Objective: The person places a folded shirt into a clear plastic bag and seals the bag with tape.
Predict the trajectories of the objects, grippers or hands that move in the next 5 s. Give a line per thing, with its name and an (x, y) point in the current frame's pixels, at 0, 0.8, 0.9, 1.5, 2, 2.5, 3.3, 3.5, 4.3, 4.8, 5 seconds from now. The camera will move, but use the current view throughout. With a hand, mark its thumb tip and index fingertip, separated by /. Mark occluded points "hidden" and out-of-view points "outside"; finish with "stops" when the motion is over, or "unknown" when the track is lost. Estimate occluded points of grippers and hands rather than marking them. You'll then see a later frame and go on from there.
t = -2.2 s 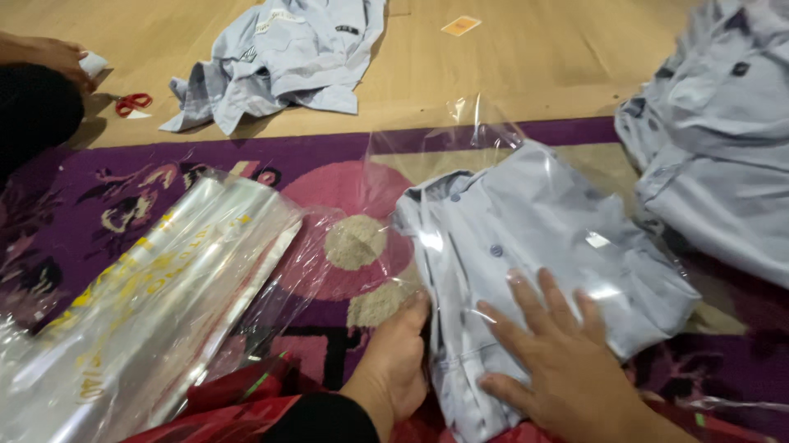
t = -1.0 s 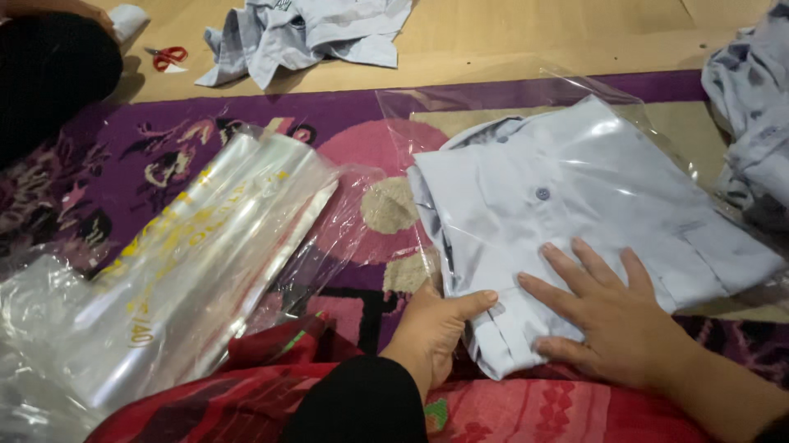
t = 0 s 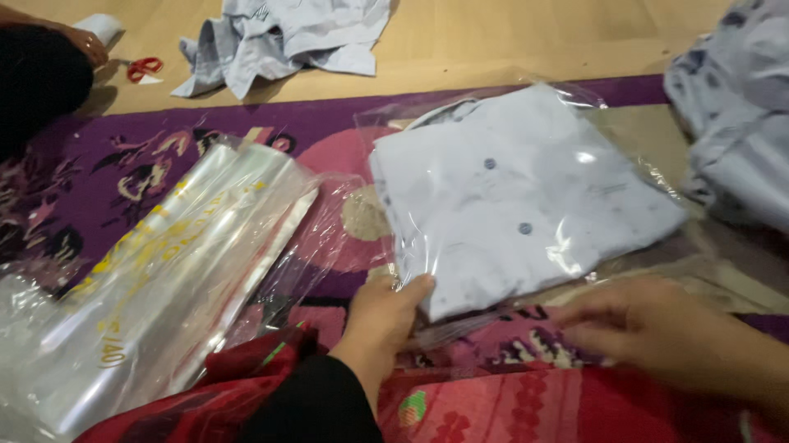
folded light blue shirt with DAFA name tag: (515, 197) (499, 219) (502, 180) (497, 209) (501, 170) (503, 183) (503, 183) (504, 185) (515, 200) (513, 189) (517, 192)
clear plastic bag: (518, 207) (501, 223) (502, 190) (497, 219) (509, 194) (513, 206) (514, 209) (511, 205) (518, 212) (519, 209) (524, 214)
left hand: (433, 273)/(423, 276) (410, 271)/(408, 261) (413, 223)/(406, 222) (408, 297)/(402, 294) (410, 258)/(408, 281) (420, 291)/(419, 293) (391, 259)/(416, 283) (395, 265)/(415, 285) (393, 265)/(411, 286) (390, 268)/(402, 287) (405, 271)/(409, 292)
right hand: (572, 332)/(556, 324) (623, 248)/(633, 253) (629, 181)/(645, 188) (624, 284)/(613, 263) (684, 247)/(667, 263) (681, 241)/(685, 236) (538, 278)/(527, 237) (524, 260)/(507, 225) (518, 289)/(504, 273) (529, 274)/(497, 257) (536, 289)/(504, 255)

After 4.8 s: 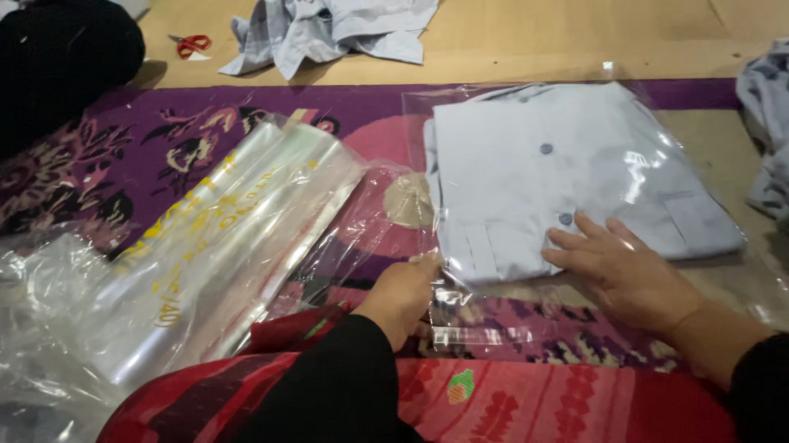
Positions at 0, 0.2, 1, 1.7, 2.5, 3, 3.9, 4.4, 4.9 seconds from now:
folded light blue shirt with DAFA name tag: (570, 182) (574, 185) (569, 176) (560, 173) (547, 158) (549, 163) (563, 180) (557, 176) (557, 176)
clear plastic bag: (574, 203) (580, 208) (575, 210) (568, 208) (550, 183) (553, 186) (569, 206) (557, 207) (561, 208)
left hand: (436, 252)/(444, 273) (453, 256)/(451, 278) (465, 286)/(449, 294) (476, 273)/(457, 265) (409, 250)/(409, 260) (420, 250)/(423, 261) (408, 320)/(427, 311) (439, 305)/(446, 306) (436, 312)/(442, 283)
right hand: (574, 272)/(541, 252) (581, 287)/(549, 250) (563, 311)/(547, 272) (713, 228)/(716, 245) (717, 254)/(722, 272) (720, 233)/(730, 240) (460, 311)/(460, 294) (440, 319)/(433, 320) (444, 326)/(437, 319)

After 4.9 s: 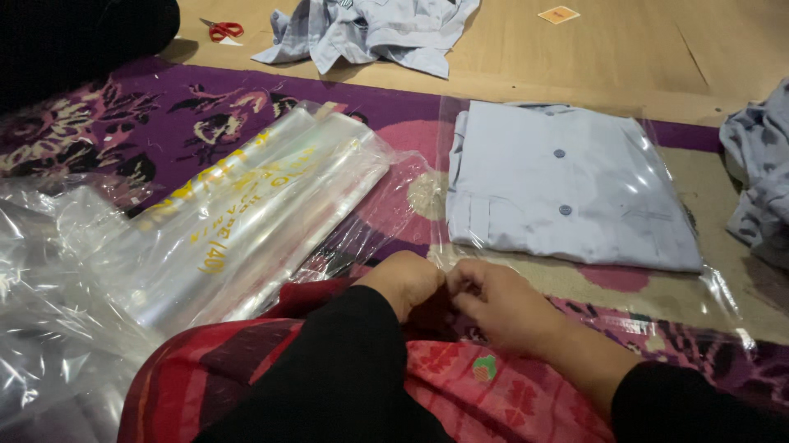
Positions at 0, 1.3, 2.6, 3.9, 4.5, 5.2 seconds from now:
clear plastic bag: (570, 209) (570, 207) (568, 206) (566, 206) (553, 209) (565, 210)
thin clear tape backing strip: hidden hidden (441, 278) (472, 295) (690, 336) (704, 322)
left hand: (447, 295)/(451, 273) (428, 307)/(433, 305) (420, 290)/(417, 295) (431, 297)/(431, 291) (404, 318)/(407, 306) (598, 333)/(590, 326)
right hand: (456, 306)/(449, 300) (449, 306)/(448, 307) (447, 310)/(454, 306) (497, 297)/(491, 294) (711, 309)/(731, 312) (761, 310)/(746, 305)

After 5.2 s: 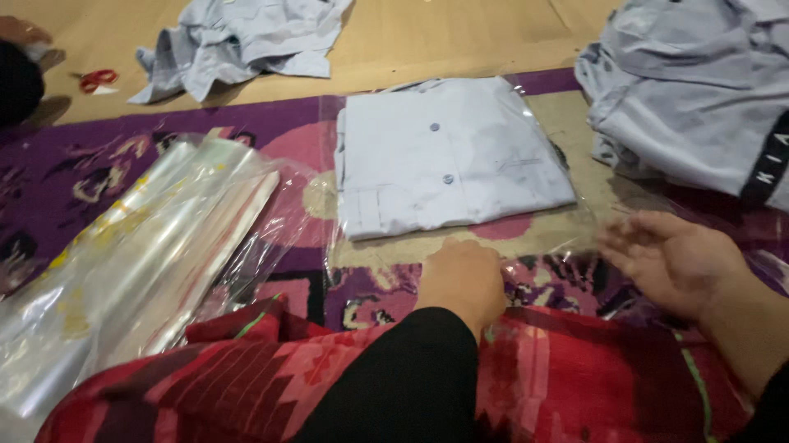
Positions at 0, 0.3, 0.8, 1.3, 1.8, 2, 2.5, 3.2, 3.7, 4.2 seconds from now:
thin clear tape backing strip: (594, 246) (604, 239) (623, 255) (632, 247) (641, 237) (645, 233) (736, 270) (643, 295) (629, 220) (672, 259)
left hand: (488, 283)/(485, 278) (491, 281)/(490, 269) (601, 280)/(599, 267) (516, 252)/(516, 249) (329, 266)/(366, 229) (324, 265)/(369, 231) (334, 288)/(372, 247) (333, 300)/(368, 250) (326, 295)/(377, 247) (331, 324)/(361, 246)
right hand: (634, 222)/(623, 221) (619, 235)/(621, 239) (628, 259)/(648, 272) (653, 242)/(645, 217) (605, 247)/(608, 214) (653, 247)/(627, 230) (726, 210)/(723, 198) (656, 284)/(628, 289) (621, 240)/(618, 224) (665, 248)/(676, 247)

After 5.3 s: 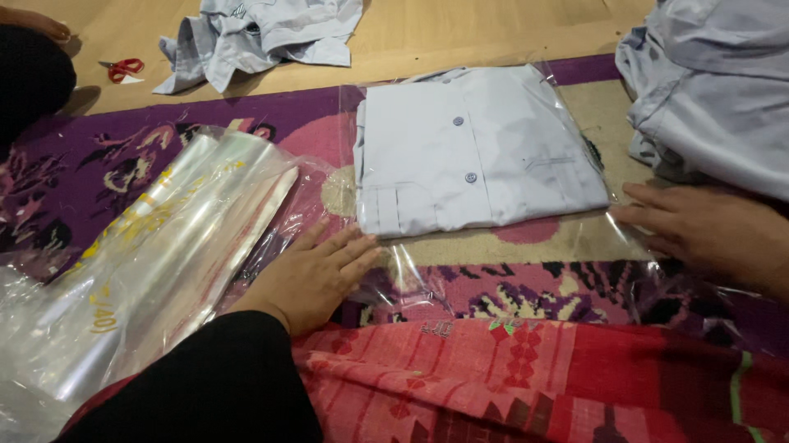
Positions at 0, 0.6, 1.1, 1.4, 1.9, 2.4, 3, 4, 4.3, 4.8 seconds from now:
folded light blue shirt with DAFA name tag: (473, 153) (473, 153) (473, 153) (473, 153) (473, 153) (473, 153) (473, 153) (471, 149) (456, 150) (450, 150)
clear plastic bag: (477, 175) (474, 166) (473, 151) (474, 152) (473, 149) (475, 153) (475, 153) (470, 147) (459, 147) (449, 146)
left hand: (352, 282)/(382, 251) (359, 267)/(374, 251) (353, 242)/(355, 249) (348, 230)/(351, 251) (336, 204)/(337, 233) (340, 205)/(341, 228) (349, 208)/(342, 226) (502, 241)/(489, 182) (503, 203)/(500, 161) (332, 197)/(359, 194)
right hand: (659, 240)/(612, 213) (635, 235)/(601, 217) (626, 196)/(615, 201) (625, 186)/(618, 206) (634, 182)/(628, 196) (630, 173)/(642, 189) (616, 177)/(637, 190) (578, 192)/(602, 188) (608, 145)/(559, 166) (553, 194)/(592, 172)

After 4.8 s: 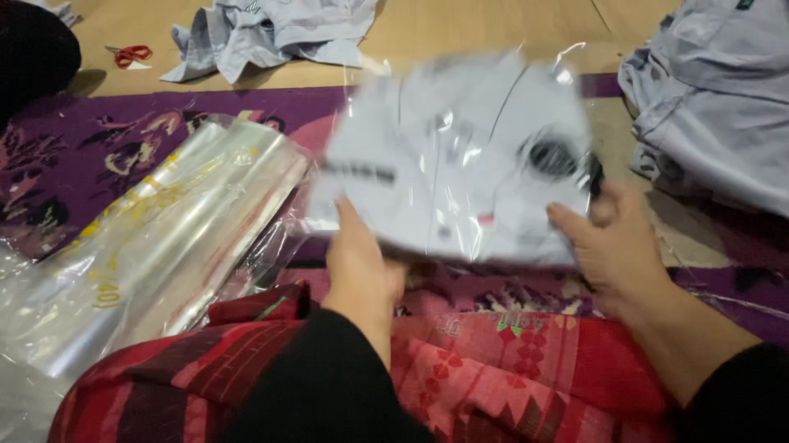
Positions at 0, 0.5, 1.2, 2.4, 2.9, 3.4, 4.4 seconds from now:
folded light blue shirt with DAFA name tag: (456, 160) (451, 193) (456, 199) outside outside outside hidden
clear plastic bag: (456, 156) (451, 191) (455, 196) outside outside outside hidden
folded light blue shirt with KIA name tag: (715, 105) (715, 105) (715, 105) (715, 105) (715, 105) (715, 105) outside
left hand: (340, 197)/(366, 196) (363, 244)/(364, 249) (371, 229)/(345, 235) outside outside outside (701, 177)/(669, 176)
right hand: (553, 209)/(590, 191) (565, 232)/(578, 232) (573, 225)/(575, 227) outside (702, 16)/(720, 5) outside outside/(783, 216)

